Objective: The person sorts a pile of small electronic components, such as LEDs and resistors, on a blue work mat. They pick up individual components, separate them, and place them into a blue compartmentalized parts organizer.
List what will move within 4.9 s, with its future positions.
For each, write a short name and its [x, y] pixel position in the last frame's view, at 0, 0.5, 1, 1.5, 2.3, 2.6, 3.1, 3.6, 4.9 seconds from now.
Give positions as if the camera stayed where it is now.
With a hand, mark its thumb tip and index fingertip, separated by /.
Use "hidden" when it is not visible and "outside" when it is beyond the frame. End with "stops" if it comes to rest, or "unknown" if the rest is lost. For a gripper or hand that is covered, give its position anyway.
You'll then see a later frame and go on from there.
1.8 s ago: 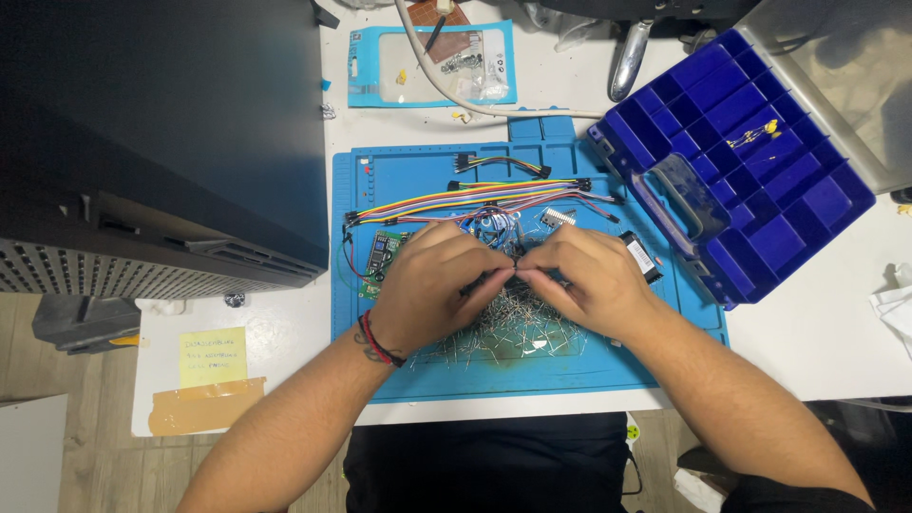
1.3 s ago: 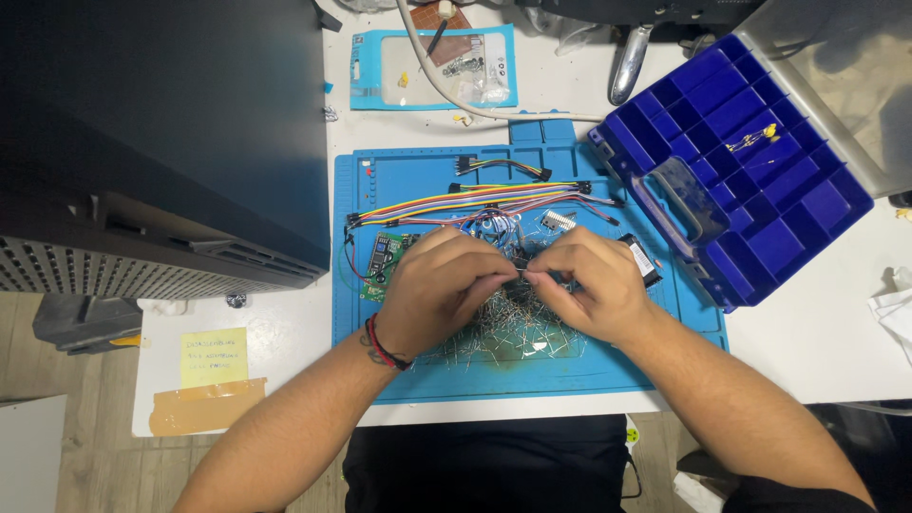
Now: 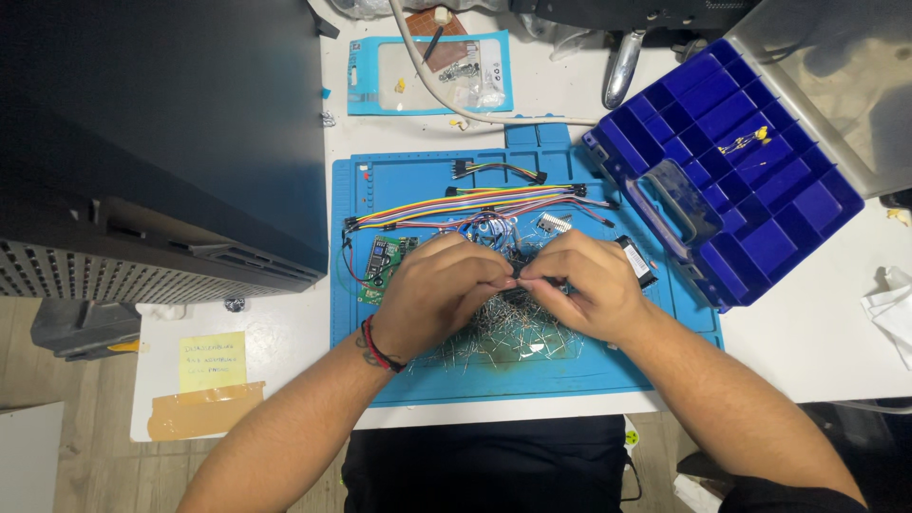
left hand: [506, 280]/[505, 284] [508, 279]/[523, 275] [509, 277]/[523, 268] [511, 282]/[521, 281] [506, 274]/[516, 268] [510, 279]/[517, 271] [511, 273]/[511, 269] [496, 262]/[501, 248] [493, 271]/[504, 262]
right hand: [520, 274]/[521, 273] [524, 273]/[523, 272] [522, 268]/[524, 267] [522, 271]/[524, 273] [522, 261]/[533, 262] [692, 181]/[697, 181] [800, 156]/[823, 166] [579, 253]/[582, 243] [520, 290]/[524, 289]

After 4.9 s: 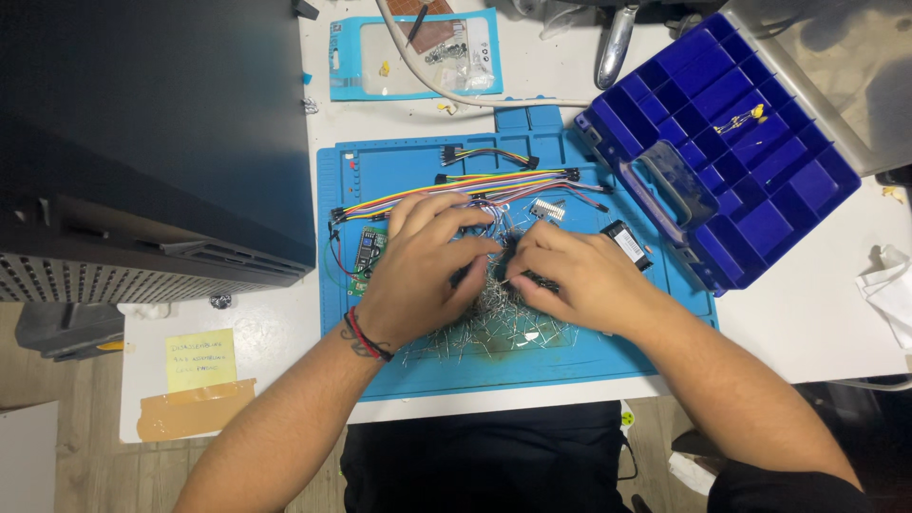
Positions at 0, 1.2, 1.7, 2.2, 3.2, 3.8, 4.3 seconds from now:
small wire-legged electronic component: hidden [533, 255] [528, 275] [513, 274] stops
left hand: [485, 260]/[496, 251] [495, 263]/[492, 264] [513, 283]/[510, 259] [505, 276]/[515, 269] [503, 270]/[502, 266] stops
right hand: [514, 279]/[518, 278] [535, 250]/[539, 253] [526, 267]/[535, 268] [518, 271]/[519, 266] [522, 263]/[524, 269] [524, 257]/[520, 256] [518, 265]/[515, 264]

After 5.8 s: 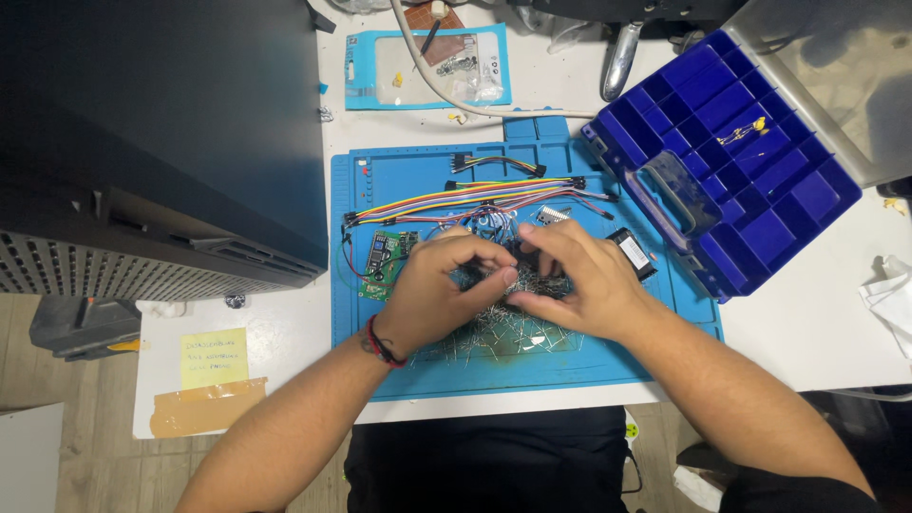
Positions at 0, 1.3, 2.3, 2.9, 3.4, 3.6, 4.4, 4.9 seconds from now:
left hand: [510, 271]/[513, 267] [504, 260]/[511, 251] [505, 260]/[512, 252] [502, 255]/[511, 245] [498, 256]/[510, 246] [499, 258]/[510, 246] [497, 291]/[504, 270] [497, 286]/[493, 283]
right hand: [518, 289]/[523, 227] [780, 175]/[838, 129] [834, 150]/outside [578, 291]/[614, 282] [536, 297]/[580, 303] [528, 314]/[569, 300] [533, 300]/[569, 289] [534, 303]/[572, 293]

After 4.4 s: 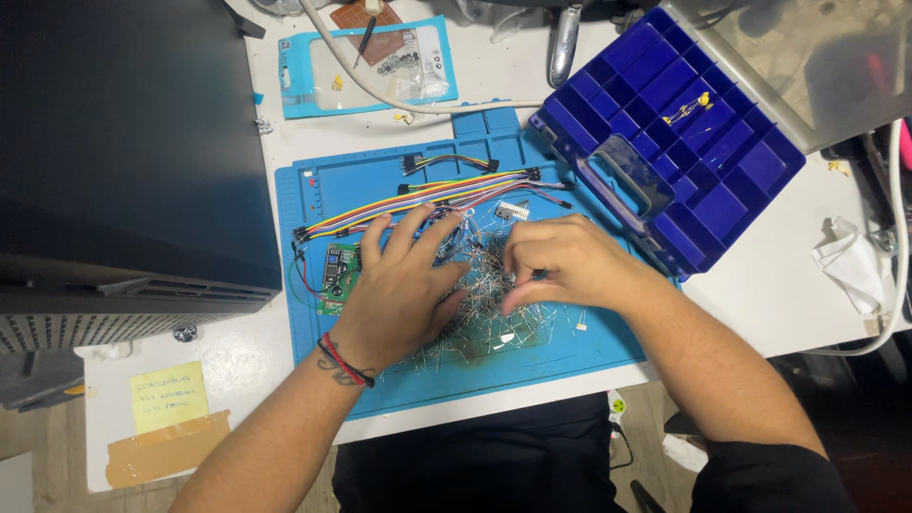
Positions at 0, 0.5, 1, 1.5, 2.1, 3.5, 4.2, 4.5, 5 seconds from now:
left hand: [458, 294]/[463, 271] [458, 289]/[453, 285] [459, 288]/[453, 289] [473, 282]/[478, 272] [464, 268]/[474, 264] [473, 274]/[480, 258] [470, 273]/[471, 270] [474, 278]/[481, 260] [471, 277]/[475, 269]
right hand: [491, 301]/[527, 286] [493, 304]/[530, 289] [486, 284]/[504, 278] [486, 291]/[483, 269] [487, 278]/[487, 255] [484, 262]/[487, 262] [481, 262]/[478, 262] [482, 266]/[485, 264] [480, 270]/[485, 269]

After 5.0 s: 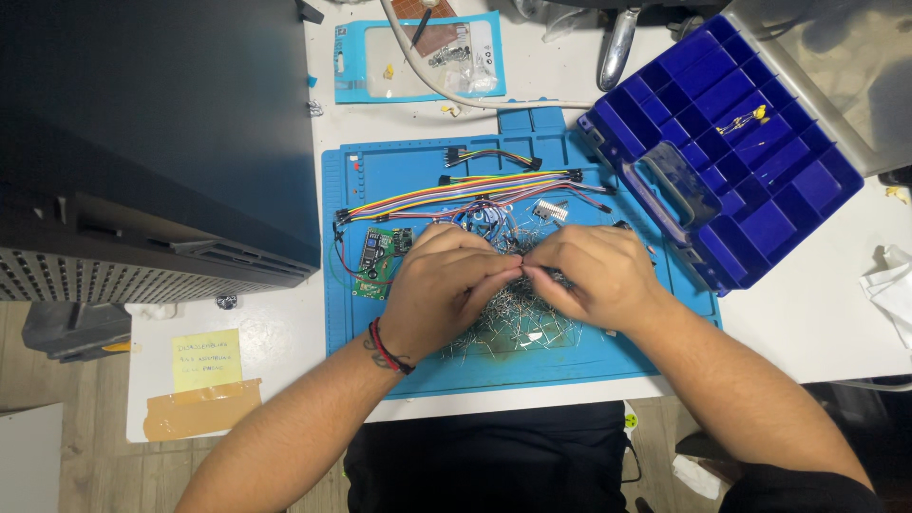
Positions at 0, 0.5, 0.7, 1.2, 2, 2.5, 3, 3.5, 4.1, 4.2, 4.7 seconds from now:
left hand: [512, 271]/[518, 263] [510, 273]/[525, 263] [509, 273]/[526, 267] [515, 275]/[525, 263] [520, 273]/[526, 265] [515, 274]/[518, 266] [515, 277]/[518, 267] [513, 273]/[514, 266] [512, 276]/[506, 278] [512, 276]/[509, 276] [514, 278]/[517, 273]

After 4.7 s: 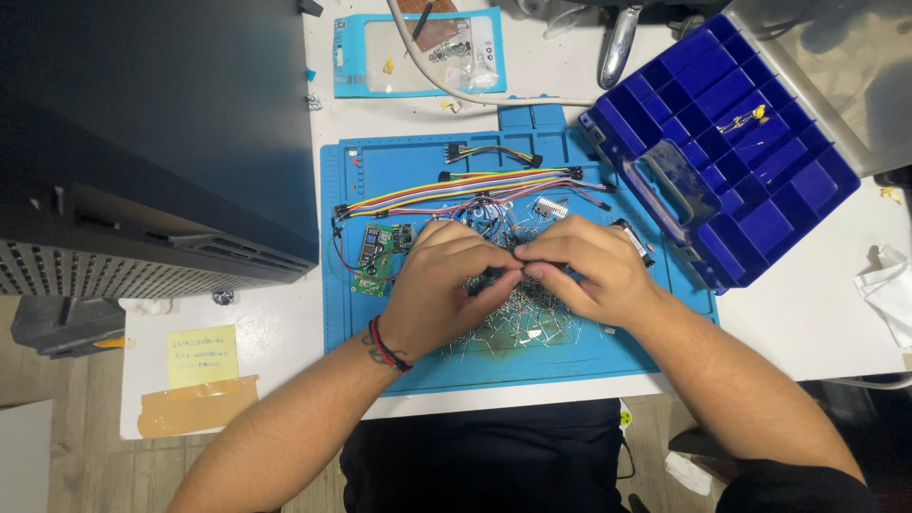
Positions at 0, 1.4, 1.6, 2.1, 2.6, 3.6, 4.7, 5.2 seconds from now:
left hand: [515, 275]/[519, 269] [510, 265]/[519, 256] [513, 265]/[521, 258] [512, 263]/[518, 257] [504, 256]/[512, 254] [468, 244]/[477, 240] [484, 261]/[488, 258] [517, 281]/[506, 252]
right hand: [526, 261]/[516, 252] [617, 200]/[681, 127] [763, 131]/[847, 65] [771, 143]/[824, 96] [791, 116]/outside [522, 275]/[516, 260] [507, 293]/[511, 282] [520, 267]/[519, 266]

